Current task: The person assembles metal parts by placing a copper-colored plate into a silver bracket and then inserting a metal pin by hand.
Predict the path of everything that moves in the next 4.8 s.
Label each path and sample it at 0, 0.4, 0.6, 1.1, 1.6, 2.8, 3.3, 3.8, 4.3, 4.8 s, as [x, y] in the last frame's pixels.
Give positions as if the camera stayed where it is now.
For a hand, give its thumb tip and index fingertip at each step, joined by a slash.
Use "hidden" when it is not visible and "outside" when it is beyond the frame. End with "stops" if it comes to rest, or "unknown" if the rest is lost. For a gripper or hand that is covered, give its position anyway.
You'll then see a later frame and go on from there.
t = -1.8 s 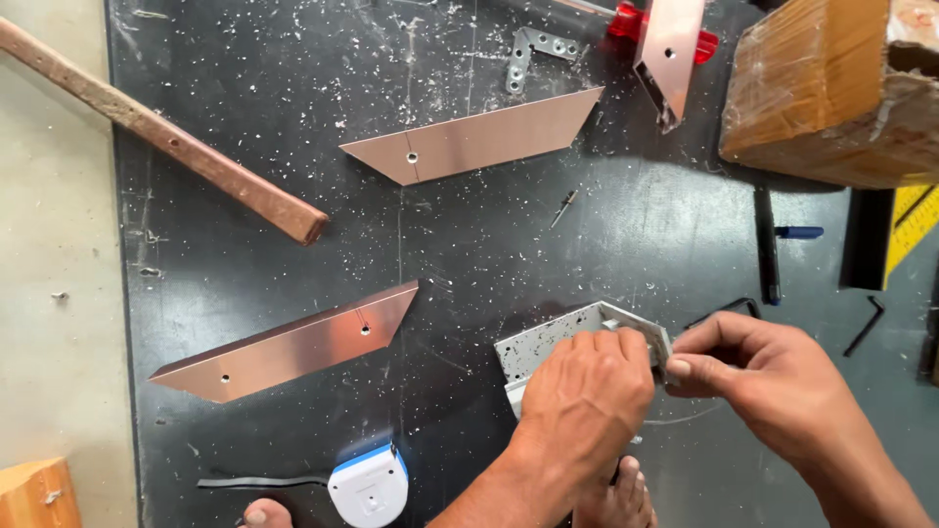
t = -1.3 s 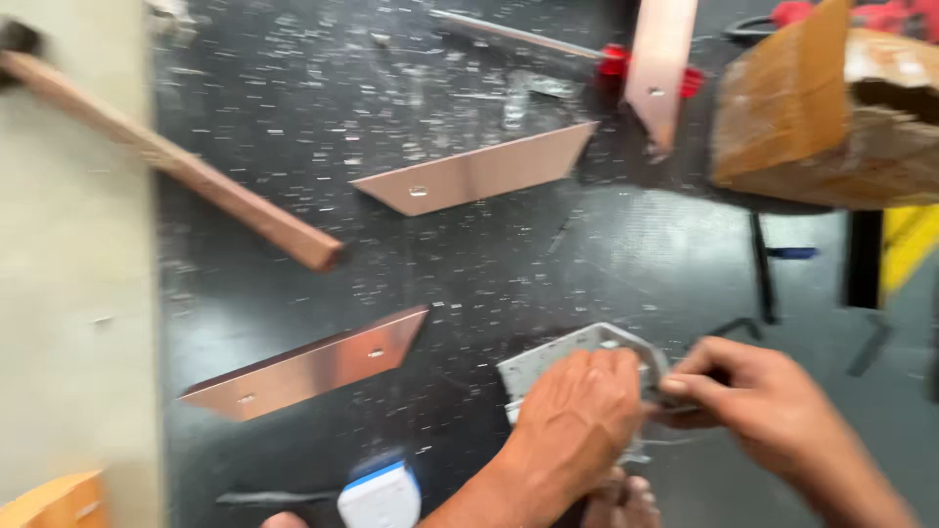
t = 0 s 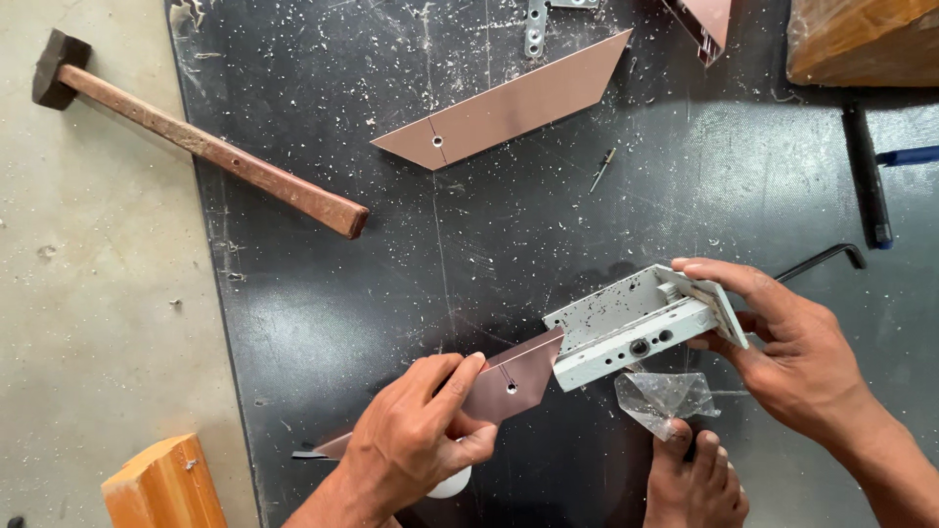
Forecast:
copper-colored mitered plate with two holes: [448, 402] [446, 398] [453, 399] [446, 396] [529, 352] stops
silver metal jig bracket: [640, 324] [640, 325] [650, 326] [630, 333] [615, 329] stops
left hand: [478, 418]/[477, 356] [480, 417]/[473, 354] [477, 413]/[471, 354] [492, 408]/[481, 344] [580, 394]/[564, 312] [585, 398]/[569, 313] [587, 391]/[569, 312] [591, 398]/[570, 309] stops
right hand: [695, 334]/[681, 269] [699, 332]/[683, 269] [707, 330]/[689, 276] [692, 335]/[678, 274] [670, 339]/[655, 281] stops

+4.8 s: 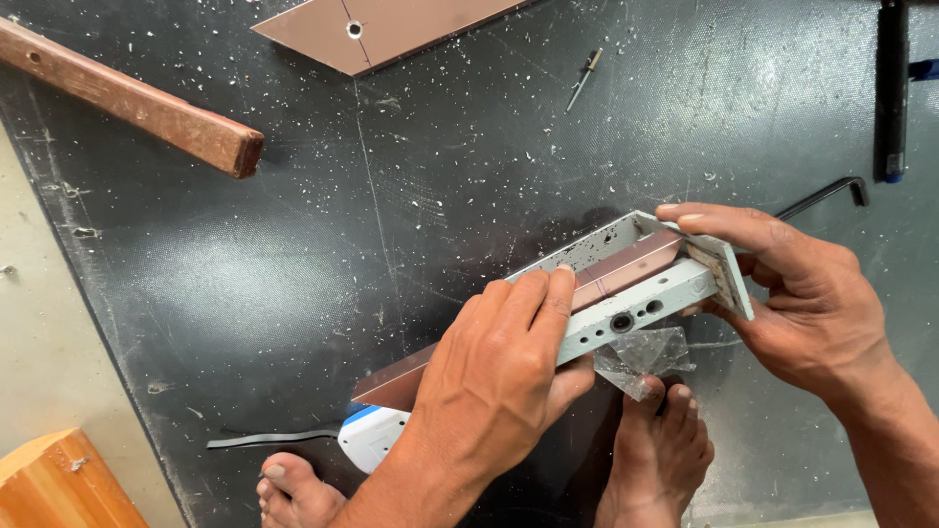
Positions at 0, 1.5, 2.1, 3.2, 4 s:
copper-colored mitered plate with two holes: [518, 321] [528, 314] [540, 314] [532, 347] [526, 354]
left hand: [586, 375]/[569, 270] [589, 378]/[569, 265] [594, 368]/[576, 257] [596, 373]/[587, 254] [605, 370]/[602, 244]
right hand: [688, 307]/[683, 225] [687, 300]/[683, 222] [729, 320]/[701, 225] [763, 269]/[722, 228] [740, 268]/[695, 218]

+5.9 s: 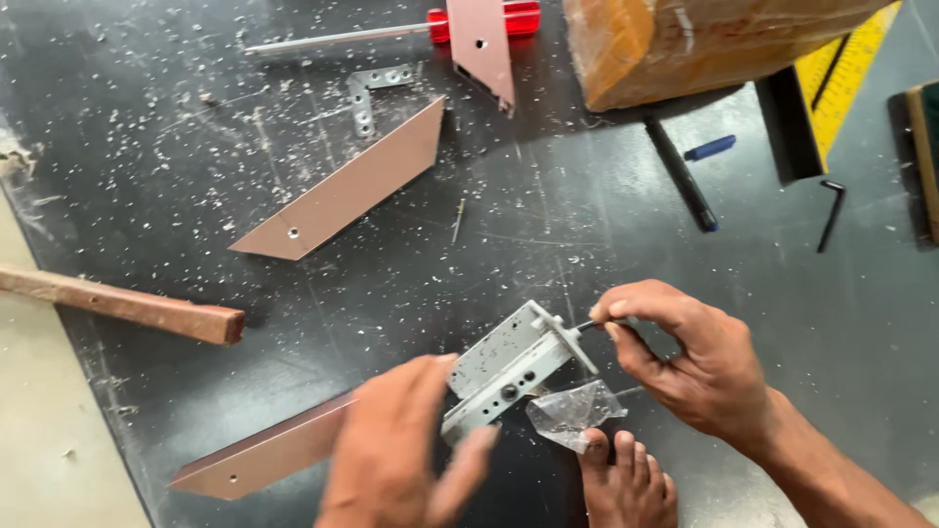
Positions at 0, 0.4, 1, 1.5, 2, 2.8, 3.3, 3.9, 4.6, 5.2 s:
large black hex key: [605, 318] [588, 319] [591, 326] [583, 345] [581, 342] [583, 326] [578, 317] [576, 313] [594, 326] [600, 328]
left hand: [549, 440]/[534, 403] [530, 390]/[511, 351] [559, 373]/[535, 339] [584, 379]/[546, 384] [586, 388]/[557, 369] [589, 393]/[549, 374] [596, 395]/[540, 365] [592, 364]/[534, 369] [569, 370]/[530, 359] [565, 377]/[535, 367]
right hand: [606, 332]/[618, 303] [607, 341]/[623, 311] [632, 364]/[648, 355] [624, 366]/[628, 353] [609, 345]/[570, 321] [533, 272]/[525, 287] [579, 334]/[554, 307] [570, 318]/[558, 302] [590, 317]/[592, 335] [609, 311]/[623, 346]

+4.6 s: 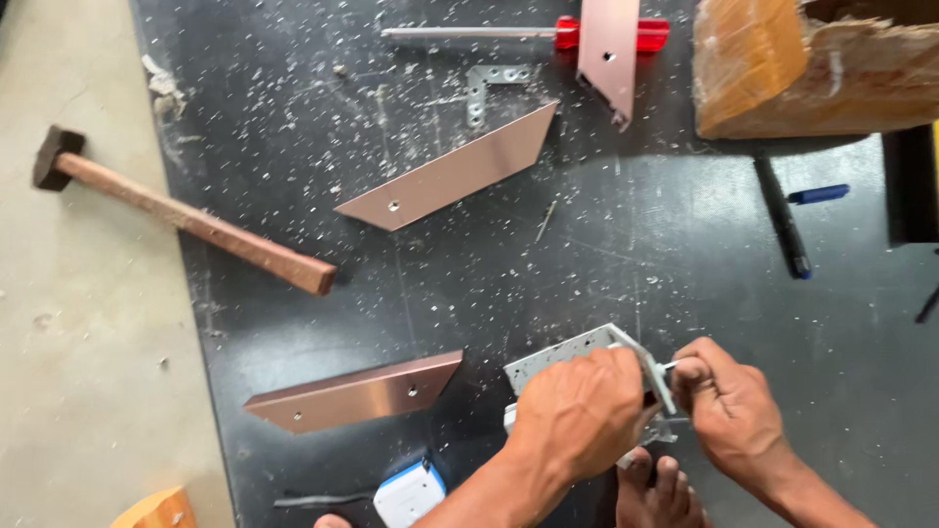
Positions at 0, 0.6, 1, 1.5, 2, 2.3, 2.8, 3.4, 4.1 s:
copper-colored mitered plate with two holes: [354, 396] [354, 396] [354, 396] [354, 396] [354, 396] [354, 396] [354, 396] [354, 396] [390, 407]
silver metal jig bracket: [587, 381] [593, 398] [597, 403] [594, 394] [576, 402] [607, 392] [526, 346] [436, 339] [572, 307]
large black hex key: [685, 368] [686, 371] [708, 402] [693, 389] [739, 393] [764, 395] [800, 398] [760, 431] [760, 431]
taped cardboard box: [819, 66] [819, 66] [819, 66] [819, 66] [819, 66] [819, 66] [819, 66] [793, 116] [774, 133]
left hand: [653, 405]/[612, 384] [646, 410]/[614, 393] [662, 412]/[621, 391] [633, 409]/[619, 388] [643, 387]/[610, 380] [625, 380]/[608, 367] [579, 327]/[553, 315] [461, 352]/[453, 326] [399, 435]/[391, 377]
right hand: [681, 358]/[677, 376] [696, 358]/[704, 396] [684, 357]/[702, 407] [691, 361]/[705, 402] [654, 344]/[663, 377] [638, 369]/[655, 384] [779, 382]/[803, 382] [662, 256]/[701, 198] [613, 312]/[577, 234]

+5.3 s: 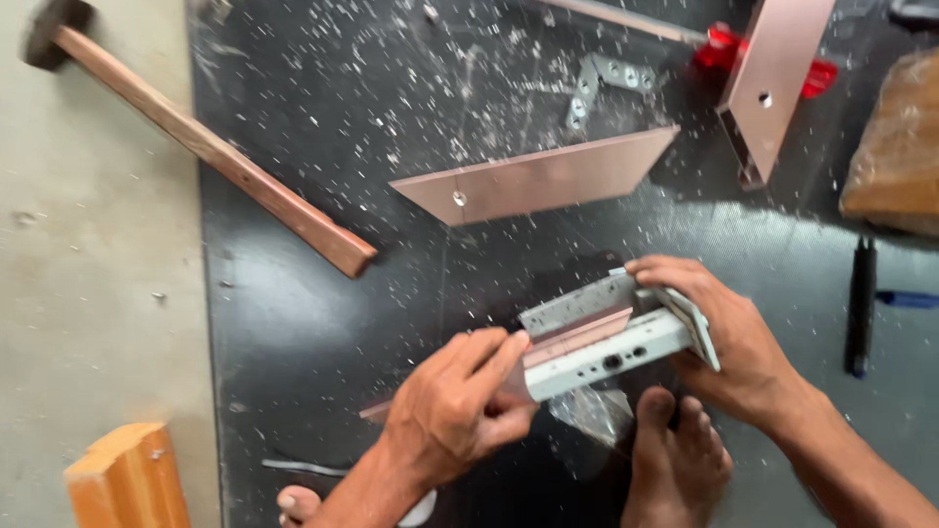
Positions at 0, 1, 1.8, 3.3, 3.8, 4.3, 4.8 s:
copper-colored mitered plate with two holes: [499, 370] [523, 344] stops
left hand: [513, 401]/[514, 335] [574, 391]/[546, 309] [572, 391]/[556, 303] [575, 386]/[562, 297] stops
right hand: [670, 352]/[645, 277] [653, 330]/[633, 269] stops

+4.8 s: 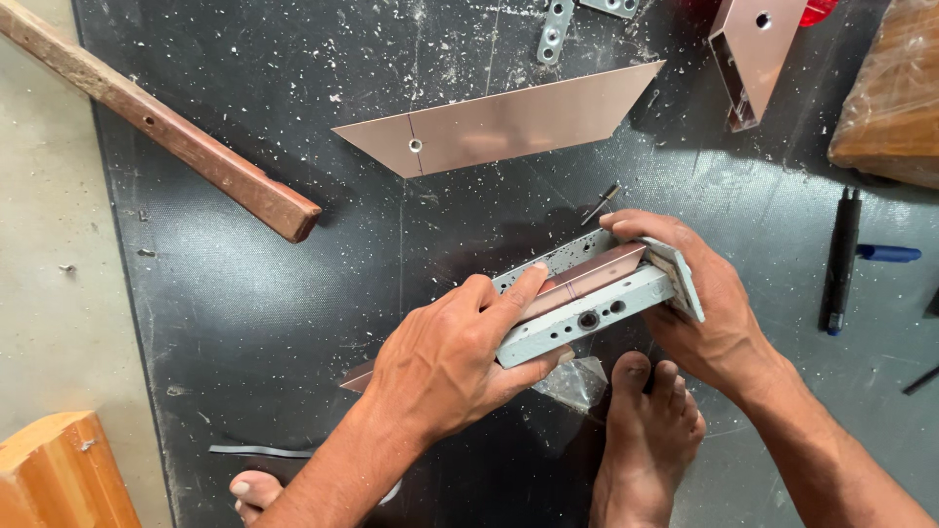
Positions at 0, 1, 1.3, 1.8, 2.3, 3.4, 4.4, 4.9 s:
right hand: [636, 295]/[619, 227] [637, 295]/[621, 227] [640, 294]/[621, 224] [637, 293]/[620, 226] [638, 292]/[622, 226] [637, 294]/[620, 227] [647, 318]/[687, 230] [729, 312]/[837, 235]

